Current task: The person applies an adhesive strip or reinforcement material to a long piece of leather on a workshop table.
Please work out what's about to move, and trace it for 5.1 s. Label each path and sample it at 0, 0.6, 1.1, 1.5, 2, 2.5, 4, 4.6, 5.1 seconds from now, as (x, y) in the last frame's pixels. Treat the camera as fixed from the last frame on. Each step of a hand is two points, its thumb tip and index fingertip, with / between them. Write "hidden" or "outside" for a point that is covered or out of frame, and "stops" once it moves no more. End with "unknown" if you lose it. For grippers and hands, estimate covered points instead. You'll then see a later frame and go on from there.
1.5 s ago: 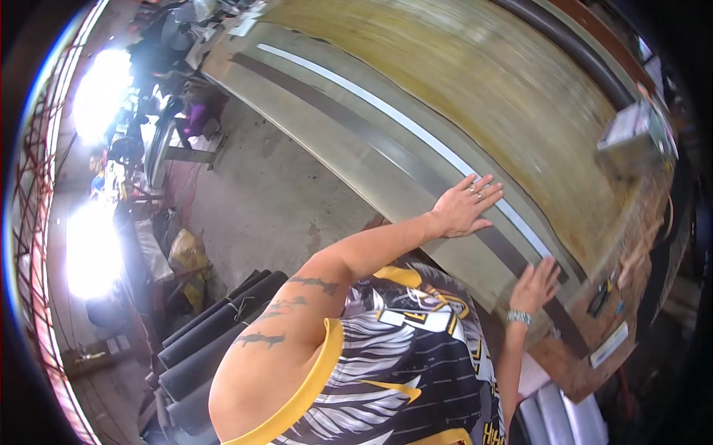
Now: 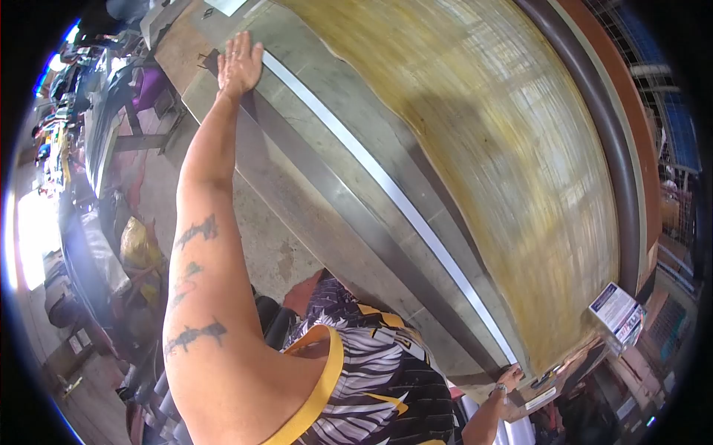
long brown leather strip with white reinforcement backing: (392, 191) (453, 266) (427, 267) (417, 253) (404, 240) (462, 210) (481, 227) (469, 226) (443, 193)
left hand: (259, 46)/(243, 33) (332, 131)/(337, 103) (294, 134)/(300, 124) (293, 135)/(299, 124) (293, 132)/(301, 117) (315, 47)/(288, 26) (284, 59)/(283, 71) (437, 203)/(455, 178) (437, 174)/(418, 145)
right hand: (516, 363)/(520, 369) (502, 349)/(514, 346) (496, 365)/(503, 362) (495, 365)/(502, 361) (495, 365)/(502, 361) (536, 365)/(538, 366) (520, 353)/(512, 350) (524, 340)/(539, 337) (528, 336)/(534, 338)

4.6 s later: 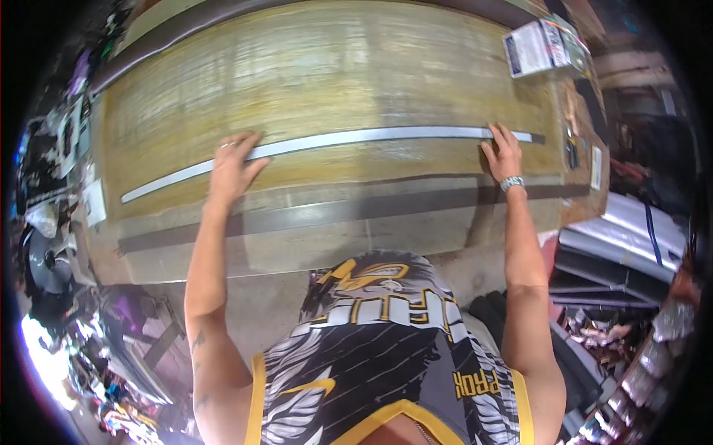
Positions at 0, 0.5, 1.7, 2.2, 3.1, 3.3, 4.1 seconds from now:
long brown leather strip with white reinforcement backing: (334, 138) (303, 145) (335, 124) (375, 119) (301, 129) (287, 133) (364, 120)
left hand: (262, 161)/(253, 137) (241, 151)/(222, 153) (204, 130)/(188, 119) (308, 116)/(293, 89) (207, 144)/(171, 150) (169, 158)/(141, 166) (133, 154)/(113, 160)
right hand: (487, 143)/(494, 126) (492, 137)/(498, 132) (429, 113)/(437, 97) (481, 123)/(494, 107) (503, 117)/(527, 119) (505, 117)/(528, 119) (555, 146)/(538, 132)

